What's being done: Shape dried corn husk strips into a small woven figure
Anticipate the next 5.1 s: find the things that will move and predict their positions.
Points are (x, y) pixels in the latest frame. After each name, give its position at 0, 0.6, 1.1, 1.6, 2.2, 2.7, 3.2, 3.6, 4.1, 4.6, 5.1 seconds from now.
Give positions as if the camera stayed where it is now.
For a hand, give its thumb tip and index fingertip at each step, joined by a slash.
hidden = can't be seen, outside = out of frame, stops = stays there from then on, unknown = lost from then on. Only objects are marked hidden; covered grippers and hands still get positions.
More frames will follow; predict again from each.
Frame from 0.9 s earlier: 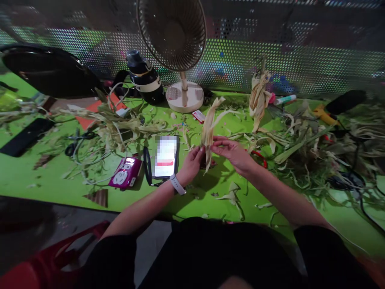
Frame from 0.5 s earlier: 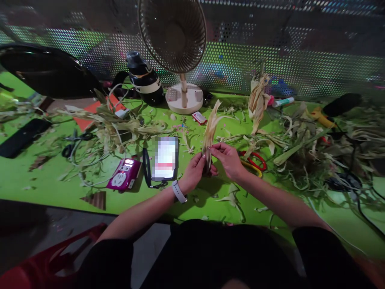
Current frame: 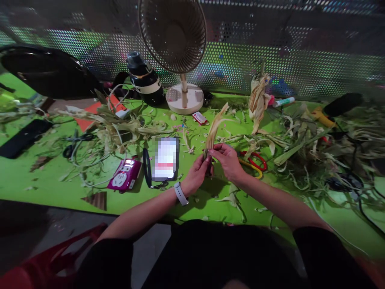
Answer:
bunch of dried corn husk strips: (211, 138) (228, 150) (232, 154) (226, 137) (205, 130) (204, 131) (206, 133) (213, 135) (219, 153) (221, 152) (223, 152)
long pale corn husk strip: hidden hidden hidden hidden hidden (257, 118) (228, 137) (231, 152) (227, 148) (226, 144) (228, 141)
left hand: (215, 157)/(214, 161) (223, 173)/(222, 180) (226, 175)/(220, 187) (216, 163)/(213, 170) (206, 151)/(205, 156) (207, 151)/(206, 158) (208, 151)/(207, 159) (213, 155)/(211, 163) (218, 165)/(219, 169) (218, 166)/(218, 170) (223, 171)/(218, 181)
right hand: (208, 151)/(213, 149) (229, 124)/(229, 132) (246, 113)/(238, 132) (258, 112)/(247, 114) (264, 138)/(263, 137) (240, 131)/(243, 131) (223, 145)/(226, 144) (230, 149)/(226, 153) (219, 164)/(230, 161) (221, 164)/(229, 160) (223, 159)/(226, 154)

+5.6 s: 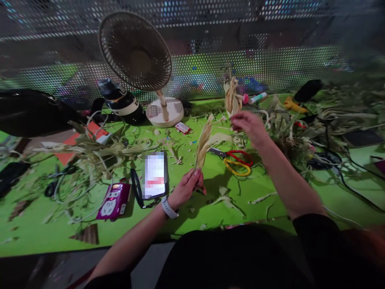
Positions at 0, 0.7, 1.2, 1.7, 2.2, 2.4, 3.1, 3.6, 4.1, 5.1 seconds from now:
bunch of dried corn husk strips: (202, 148) (207, 152) (209, 150) (184, 130) (175, 136) (175, 136) (177, 139) (181, 141) (186, 140) (191, 142)
long pale corn husk strip: (216, 139) (221, 144) (222, 141) (196, 121) hidden hidden hidden hidden hidden hidden
thin tying wire: hidden hidden hidden hidden hidden hidden hidden (218, 161) (216, 149) (207, 163)
left hand: (200, 171)/(200, 183) (205, 174)/(205, 182) (204, 170)/(205, 178) (185, 158)/(188, 165) (177, 152)/(180, 158) (178, 152)/(181, 159) (181, 152)/(184, 160) (185, 155)/(188, 163) (188, 157)/(192, 164) (191, 160)/(194, 166)
right hand: (230, 124)/(227, 120) (202, 150)/(206, 154) (204, 145)/(209, 147) (225, 120)/(223, 121) (233, 131)/(233, 131) (231, 157)/(232, 159) (222, 160)/(223, 160) (216, 162)/(218, 162) (213, 150)/(219, 150) (206, 166)/(209, 167)

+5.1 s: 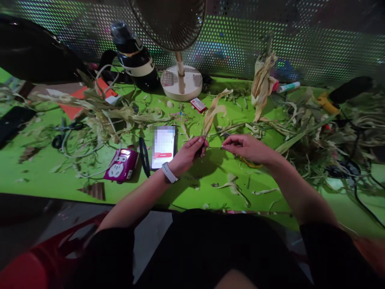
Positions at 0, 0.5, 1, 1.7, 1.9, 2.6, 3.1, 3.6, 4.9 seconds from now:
bunch of dried corn husk strips: (210, 119) (227, 138) (228, 139) (310, 124) (226, 95) (219, 125) (224, 138) (317, 114) (230, 115)
long pale corn husk strip: hidden hidden hidden (319, 161) hidden hidden hidden (311, 173) hidden
thin tying wire: (222, 146) (231, 142) (243, 153) (225, 138) (220, 134) (226, 139) (227, 156) (238, 137) (224, 133)
left hand: (207, 139)/(208, 146) (216, 153)/(218, 161) (212, 156)/(209, 164) (254, 148)/(238, 162) (213, 116)/(213, 120) (211, 140)/(209, 146) (209, 156)/(211, 156) (250, 138)/(241, 154) (214, 129)/(216, 133)
right hand: (222, 149)/(222, 150) (231, 144)/(235, 147) (246, 155)/(243, 156) (226, 145)/(224, 145) (222, 147)/(223, 148) (230, 143)/(231, 148) (231, 164)/(231, 166) (246, 130)/(248, 139) (229, 140)/(229, 145)

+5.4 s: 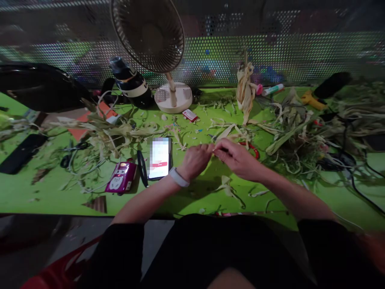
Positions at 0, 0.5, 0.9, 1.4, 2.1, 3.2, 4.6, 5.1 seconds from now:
bunch of dried corn husk strips: (221, 136) (220, 126) (222, 128) (220, 129) (218, 125) (215, 136) (214, 142) (214, 142)
long pale corn husk strip: hidden (239, 145) (243, 135) (242, 132) (233, 125) hidden hidden hidden
left hand: (206, 153)/(209, 153) (209, 132)/(209, 139) (205, 136)/(208, 141) (211, 138)/(209, 140) (209, 138)/(209, 137) (218, 151)/(219, 150) (215, 159)/(213, 154) (215, 163)/(212, 161)
right hand: (213, 153)/(217, 156) (221, 133)/(224, 147) (217, 139)/(223, 144) (211, 143)/(215, 143) (212, 148)/(210, 148) (218, 144)/(220, 144) (218, 156)/(218, 159) (213, 153)/(217, 155)

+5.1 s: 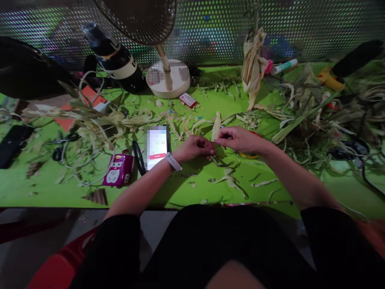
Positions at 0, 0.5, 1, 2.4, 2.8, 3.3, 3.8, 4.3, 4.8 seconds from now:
bunch of dried corn husk strips: (215, 132) (215, 132) (217, 136) (217, 138) stops
left hand: (217, 154)/(213, 151) (218, 159)/(215, 159) (220, 149)/(213, 154) (214, 154)/(214, 149) (214, 157)/(215, 153) (216, 160)/(215, 155) (217, 160)/(216, 157) (215, 157)/(217, 152) (220, 162)/(217, 155)
right hand: (215, 144)/(219, 146) (210, 142)/(216, 145) (222, 154)/(226, 155) (223, 162)/(223, 164) (223, 160)/(223, 162) (223, 159)/(223, 162) (223, 159)/(222, 162) (223, 157)/(222, 159) (222, 156)/(221, 159)

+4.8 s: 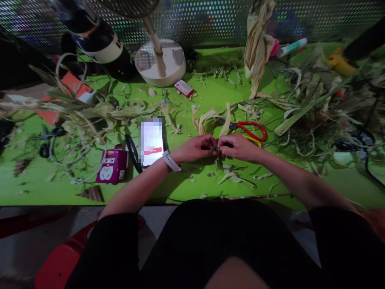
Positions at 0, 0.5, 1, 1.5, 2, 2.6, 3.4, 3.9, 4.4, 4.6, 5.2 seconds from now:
bunch of dried corn husk strips: (218, 132) (218, 132) (219, 133) (219, 132) (216, 126) stops
left hand: (219, 157)/(216, 149) (218, 149)/(216, 150) (218, 154)/(216, 149) (213, 152)/(214, 145) (211, 153)/(213, 149) (206, 144)/(213, 142) stops
right hand: (221, 150)/(221, 153) (221, 150)/(221, 152) (221, 150)/(221, 153) (224, 153)/(223, 155) (218, 143)/(213, 137) (216, 144)/(209, 138) (217, 145)/(213, 142) (220, 146)/(218, 144) (216, 142)/(211, 137) (214, 141)/(210, 139) (218, 139)/(219, 139)

